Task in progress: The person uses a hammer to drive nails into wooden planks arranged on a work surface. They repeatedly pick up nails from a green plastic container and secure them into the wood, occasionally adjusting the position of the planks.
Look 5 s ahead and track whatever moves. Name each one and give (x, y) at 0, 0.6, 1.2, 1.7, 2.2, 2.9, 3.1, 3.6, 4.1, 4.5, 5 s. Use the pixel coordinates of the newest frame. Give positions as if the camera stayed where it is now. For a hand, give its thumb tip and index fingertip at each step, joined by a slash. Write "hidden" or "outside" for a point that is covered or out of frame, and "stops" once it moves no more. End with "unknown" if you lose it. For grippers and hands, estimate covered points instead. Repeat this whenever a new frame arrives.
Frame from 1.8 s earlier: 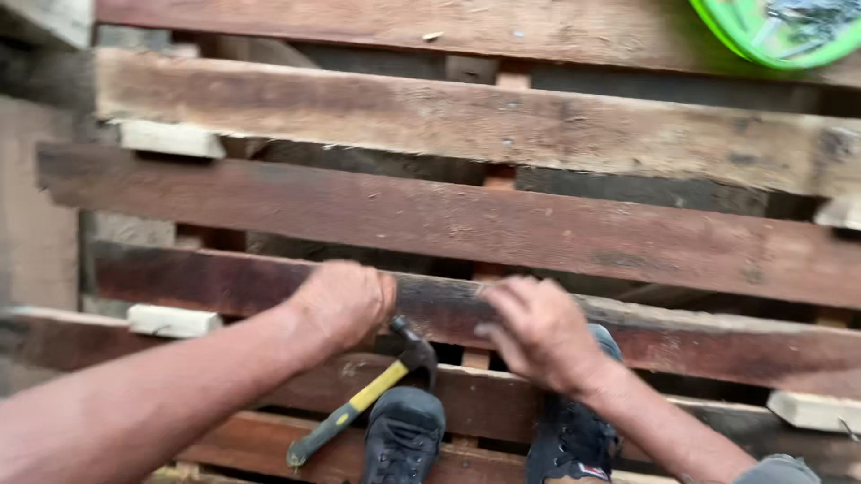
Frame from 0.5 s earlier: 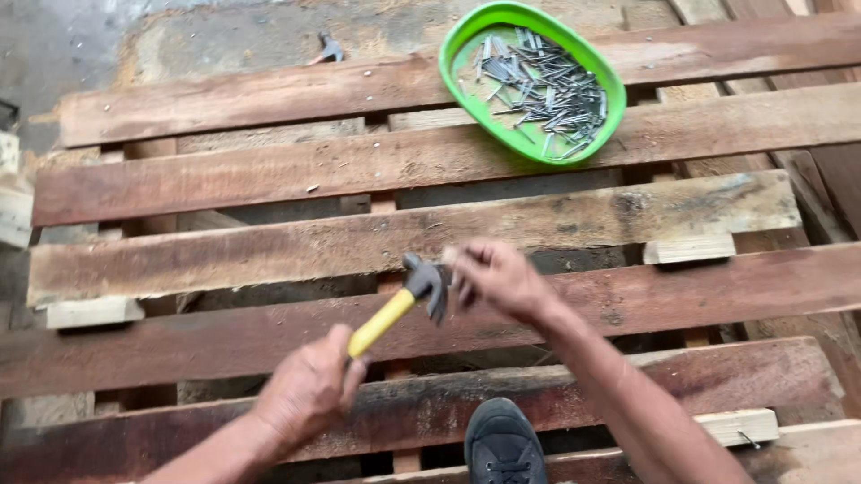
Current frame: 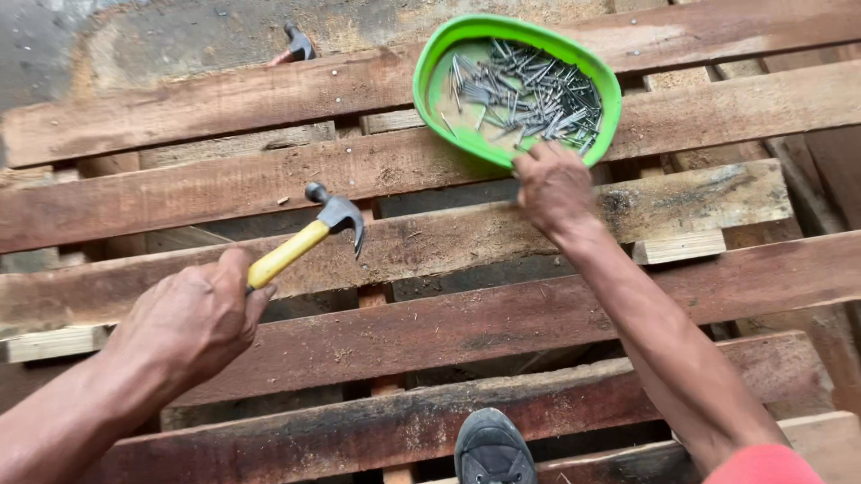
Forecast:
yellow-handled claw hammer: (288, 253) (288, 332) (299, 320) (299, 322) (276, 344) (295, 399) (291, 395) (291, 371) (310, 384) (301, 390) (306, 373)
green plastic container of nails: (518, 94) (532, 125) stops
steel nail: hidden hidden (538, 131) (465, 331) (458, 311) (387, 311) (383, 309) (386, 318) (384, 320) stops
left hand: (268, 292)/(238, 296) (277, 375)/(255, 369) (296, 355)/(279, 347) (296, 353)/(280, 345) (284, 373)/(278, 384) (294, 430)/(296, 427) (294, 429)/(296, 426) (273, 429)/(275, 382) (284, 440)/(283, 413) (279, 447)/(275, 418) (291, 427)/(272, 436)
right hand: (522, 170)/(526, 176) (513, 139)/(529, 114) (536, 134)/(528, 121) (472, 340)/(468, 332) (455, 328)/(451, 316) (384, 315)/(383, 315) (378, 316)/(378, 315) (378, 323)/(375, 316) (394, 324)/(380, 330) (383, 322)/(388, 337) (382, 322)/(383, 319)

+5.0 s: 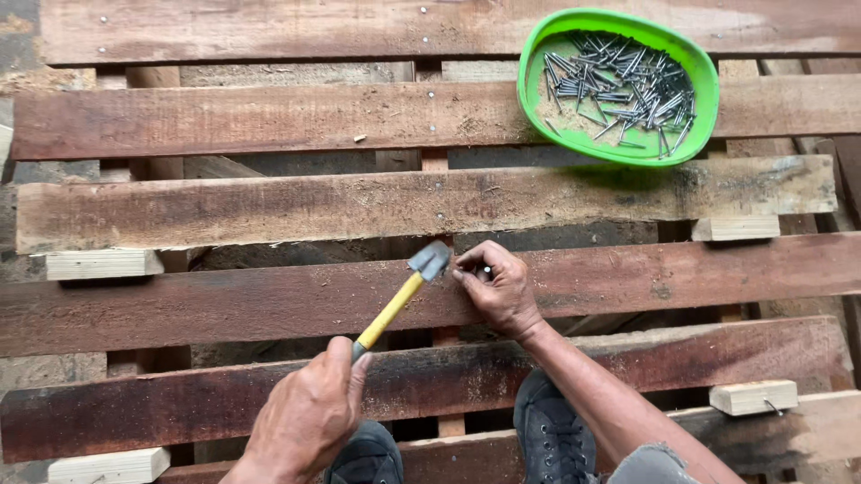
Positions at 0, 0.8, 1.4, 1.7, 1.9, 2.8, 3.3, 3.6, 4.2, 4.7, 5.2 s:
yellow-handled claw hammer: (390, 311) (387, 346) (401, 313) (389, 313) (384, 321) (384, 326) (394, 369) (397, 368) (384, 432) (402, 341) (402, 385)
steel nail: hidden hidden hidden hidden (494, 314) (455, 304) hidden hidden hidden hidden (447, 312)
left hand: (372, 363)/(348, 372) (366, 391)/(348, 373) (378, 364)/(353, 365) (372, 363)/(348, 363) (364, 371)/(336, 380) (365, 379)/(341, 388) (368, 421)/(338, 427) (369, 419)/(340, 422) (369, 457)/(350, 446) (370, 392)/(343, 389) (373, 420)/(352, 423)
right hand: (456, 271)/(460, 268) (477, 321)/(513, 326) (479, 321)/(516, 324) (477, 326)/(517, 323) (488, 325)/(485, 316) (454, 310)/(454, 306) (459, 312)/(453, 312) (467, 316)/(458, 314) (505, 323)/(533, 278) (499, 321)/(537, 283) (505, 324)/(540, 283)

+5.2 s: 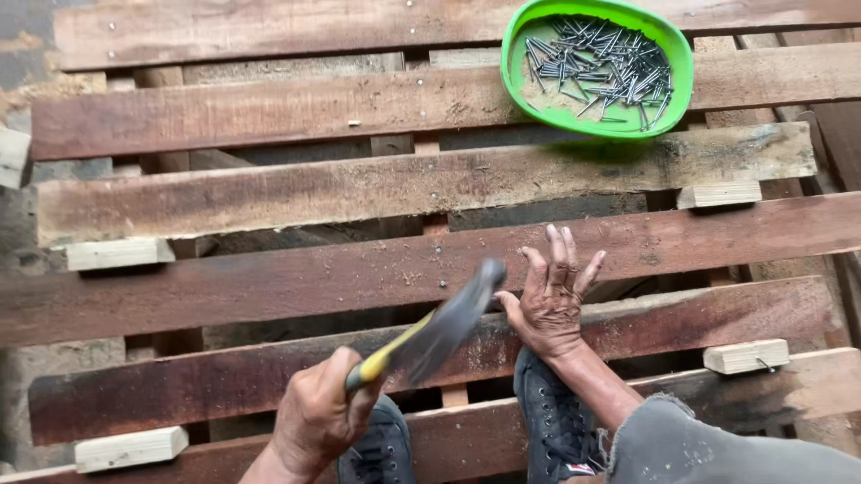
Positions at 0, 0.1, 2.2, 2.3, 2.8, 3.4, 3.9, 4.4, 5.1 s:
yellow-handled claw hammer: (401, 346) (386, 319) hidden (375, 333) (385, 333) (386, 314) (372, 343) (335, 371) (381, 363)
steel nail: hidden hidden (587, 112) (589, 108) (586, 94) (575, 178) (489, 372) (479, 345) (468, 315)
left hand: (375, 377)/(356, 382) (358, 367)/(336, 355) unknown
right hand: (498, 292)/(528, 250) (492, 291)/(525, 247) (592, 101)/(601, 94) (587, 101)/(594, 92) (584, 95)/(589, 82) (579, 177)/(576, 172) (485, 372)/(476, 374) (487, 322)/(481, 328) (487, 329)/(472, 320)

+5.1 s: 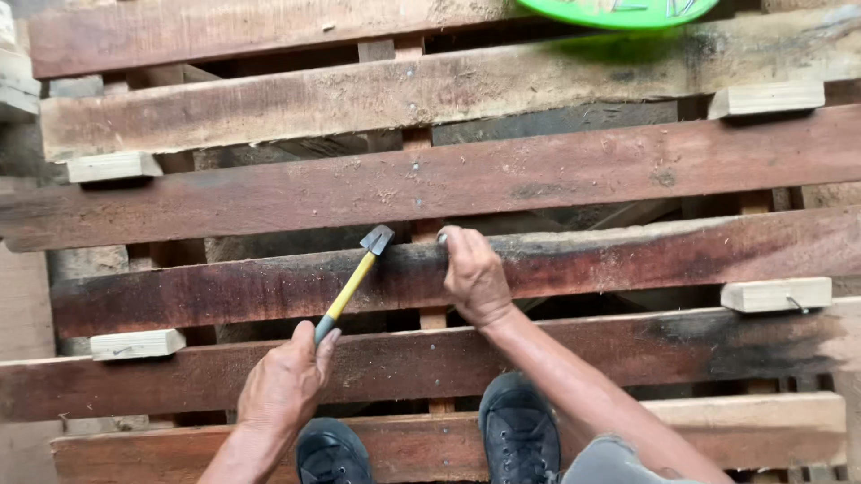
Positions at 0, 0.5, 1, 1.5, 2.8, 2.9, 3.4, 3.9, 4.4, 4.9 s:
yellow-handled claw hammer: (351, 285) (347, 295) (365, 303) (378, 306) (355, 311) (332, 301) (356, 299) (323, 354) (378, 312) (346, 305)
steel nail: (443, 239) (456, 237) (425, 256) hidden hidden (423, 263) stops
left hand: (335, 341)/(311, 354) (337, 343)/(318, 354) (349, 357)/(329, 368) (356, 364)/(334, 372) (338, 367)/(316, 372) (316, 373)/(305, 368) (329, 374)/(317, 370) (306, 407)/(315, 387) (352, 359)/(333, 362) (338, 359)/(329, 359)
right hand: (461, 254)/(443, 243) (454, 236)/(451, 243) (425, 260)/(422, 257) (424, 259)/(421, 260) (460, 250)/(462, 241) (461, 250)/(464, 238) (463, 249)/(462, 236) (463, 254)/(467, 243) (467, 251)/(469, 243) (472, 266)/(468, 256)

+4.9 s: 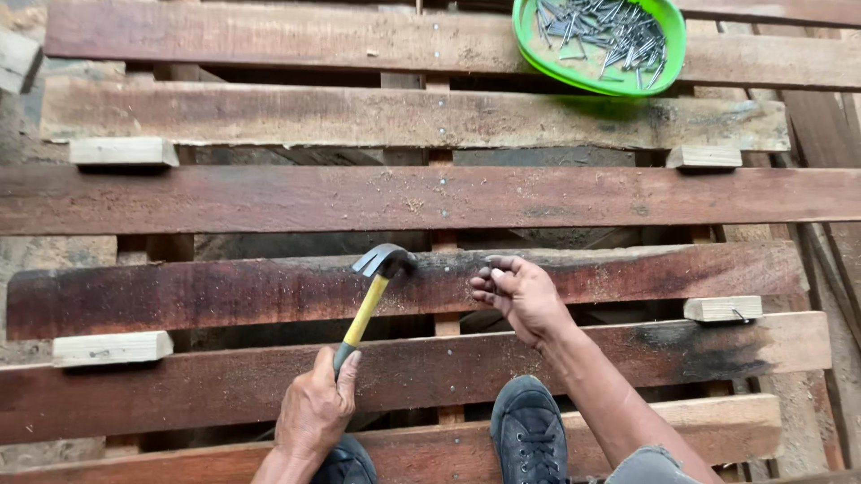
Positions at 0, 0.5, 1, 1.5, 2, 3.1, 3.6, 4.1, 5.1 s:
yellow-handled claw hammer: (366, 309) (368, 311) (398, 361) (406, 342) (385, 341) (405, 345) (381, 315) (319, 309) (316, 319)
steel nail: (490, 278) (459, 289) hidden hidden hidden hidden (450, 298) stops
left hand: (357, 363)/(343, 365) (358, 361)/(344, 367) (374, 400)/(352, 404) (380, 398)/(351, 400) (361, 403)/(348, 369) (380, 388)/(351, 390) (361, 373)/(335, 378) (306, 362)/(270, 373) (165, 341)/(35, 326)
right hand: (496, 272)/(491, 264) (455, 296)/(456, 288) (460, 301)/(453, 296) (462, 301)/(452, 302) (502, 252)/(507, 259) (500, 250)/(507, 257) (460, 258)/(462, 240) (365, 306)/(372, 284) (375, 316)/(385, 290)

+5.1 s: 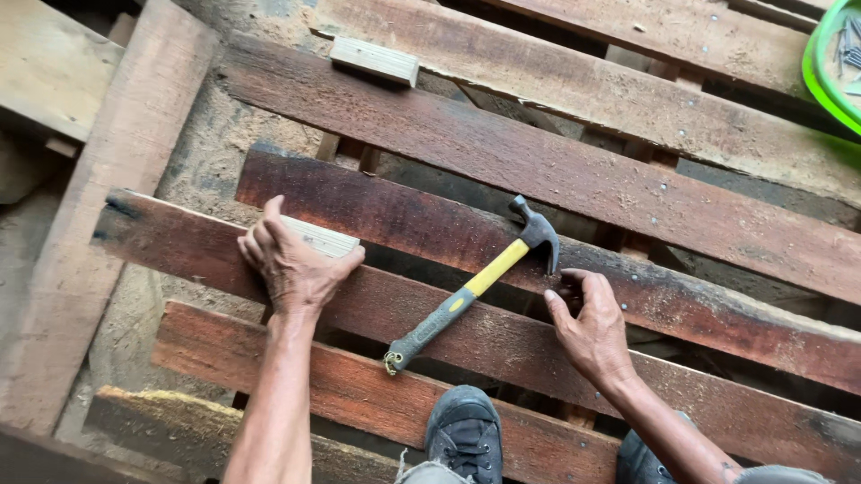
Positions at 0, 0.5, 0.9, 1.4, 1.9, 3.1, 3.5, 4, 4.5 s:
pale wooden spacer block with nail: (309, 239) (297, 233) (245, 188) (675, 378) (714, 408) (381, 398) (356, 434) (351, 423) (316, 467)
pale wooden spacer block with nail: outside outside outside outside outside (430, 347) (422, 434) (417, 413) (373, 430)
left hand: (361, 247)/(278, 196) (326, 249)/(266, 195) (276, 205)/(221, 152) (699, 451)/(703, 349) (763, 474)/(734, 379) (386, 430)/(360, 383) (341, 446)/(330, 431) (398, 450)/(346, 453) outside
right hand: (547, 295)/(563, 273) (561, 305)/(570, 285) (582, 315)/(581, 304) (770, 377)/(762, 354) outside (429, 435)/(365, 327) (388, 340)/(364, 312) (454, 348)/(433, 329) unknown

